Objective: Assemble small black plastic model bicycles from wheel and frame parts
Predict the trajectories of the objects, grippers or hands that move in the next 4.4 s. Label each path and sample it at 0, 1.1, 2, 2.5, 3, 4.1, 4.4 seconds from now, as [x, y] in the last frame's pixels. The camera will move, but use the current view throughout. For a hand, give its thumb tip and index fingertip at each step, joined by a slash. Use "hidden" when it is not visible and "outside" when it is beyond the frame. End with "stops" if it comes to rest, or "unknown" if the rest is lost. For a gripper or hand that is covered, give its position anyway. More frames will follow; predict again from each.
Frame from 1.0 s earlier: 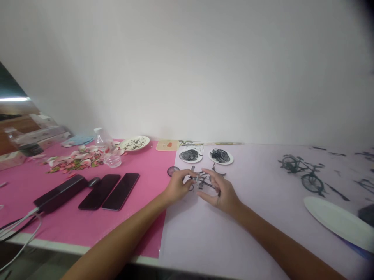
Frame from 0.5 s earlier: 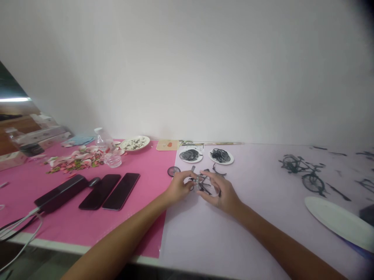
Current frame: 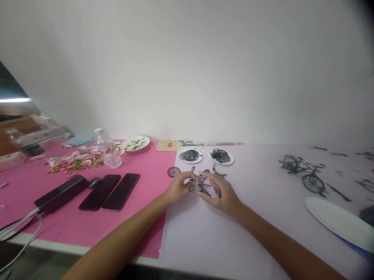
black model bicycle frame: [199, 181] [197, 176] [203, 180] [204, 180] [207, 184] [191, 168] [191, 169]
left hand: [196, 183]/[200, 182] [195, 178]/[199, 174] [198, 182]/[201, 178] [200, 185]/[202, 180] [202, 192]/[206, 189] [196, 172]/[192, 168] [198, 175]/[193, 168]
right hand: [201, 192]/[200, 173] [204, 184]/[204, 179] [210, 173]/[213, 181] [211, 172]/[211, 180] unknown

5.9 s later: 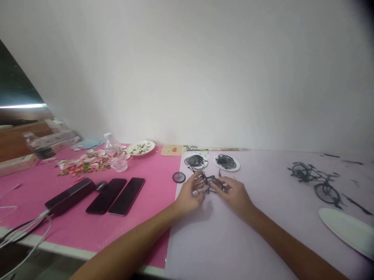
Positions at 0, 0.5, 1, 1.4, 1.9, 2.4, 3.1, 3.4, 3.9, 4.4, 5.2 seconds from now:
left hand: [207, 193]/[202, 173] [207, 196]/[203, 171] [207, 201]/[204, 172] [206, 197]/[205, 173] [195, 175]/[188, 165] [208, 189]/[205, 187] [209, 187]/[206, 192] stops
right hand: [213, 184]/[215, 183] [212, 186]/[212, 183] [212, 185]/[213, 187] [213, 185]/[214, 188] [213, 183]/[213, 182] [212, 184]/[212, 184] [214, 182]/[209, 178] [213, 183]/[207, 179] [214, 183]/[208, 181] [214, 183]/[209, 183] [214, 183]/[209, 184]

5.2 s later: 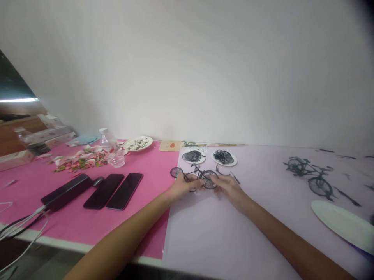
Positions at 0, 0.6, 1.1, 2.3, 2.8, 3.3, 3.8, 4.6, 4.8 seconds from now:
black model bicycle frame: [196, 175] [195, 174] [195, 174] [190, 166] stops
black spoked model wheel: [209, 180] [209, 179] [208, 178] [199, 169] stops
left hand: [206, 181]/[203, 184] [205, 180]/[202, 183] [204, 180]/[201, 181] [194, 169]/[192, 172] stops
right hand: [211, 177]/[206, 179] [209, 179]/[209, 181] [208, 178]/[209, 182] [201, 199]/[194, 195] [202, 193]/[197, 195] [204, 192]/[199, 192] [204, 192]/[199, 195] [205, 187]/[209, 187] [207, 183]/[206, 180]

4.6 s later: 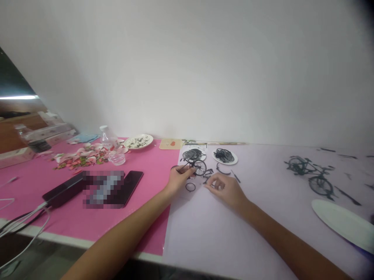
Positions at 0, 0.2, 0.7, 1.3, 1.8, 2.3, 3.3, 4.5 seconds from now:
black model bicycle frame: [191, 166] [191, 166] [193, 170] [195, 173] [195, 173] [197, 174] [197, 173] [195, 172]
black spoked model wheel: [200, 168] [200, 168] [203, 171] [205, 173] [205, 174] [207, 174] stops
left hand: [197, 168]/[193, 172] [197, 168]/[193, 173] [201, 172]/[195, 177] [203, 176]/[195, 180] [204, 177]/[196, 180] [206, 178]/[194, 182] [206, 179]/[195, 182] [205, 179]/[202, 182]
right hand: [206, 185]/[209, 186] [207, 181]/[207, 178] [208, 181]/[206, 182] [208, 183]/[205, 184] [208, 183]/[205, 184] [207, 181]/[209, 178] [208, 179]/[211, 168] [209, 177]/[209, 171]

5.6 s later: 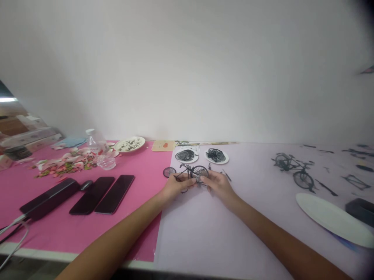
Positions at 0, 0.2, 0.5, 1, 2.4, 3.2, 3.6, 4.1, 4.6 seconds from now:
black model bicycle frame: [187, 172] [187, 172] [187, 172] [179, 163] [180, 165] stops
black spoked model wheel: [200, 173] [200, 173] [200, 174] [188, 163] [189, 165] [190, 165] stops
left hand: [197, 179]/[195, 181] [197, 179]/[195, 181] [197, 180]/[194, 183] [187, 169]/[184, 171] [188, 169]/[186, 172] [188, 170]/[187, 172] [190, 171]/[188, 174] stops
right hand: [201, 176]/[200, 176] [201, 177]/[200, 177] [201, 177]/[200, 176] [208, 169]/[210, 168] [204, 179]/[203, 180] [208, 179]/[201, 177] [212, 184]/[200, 178] [219, 187]/[202, 180] [210, 180]/[204, 183]

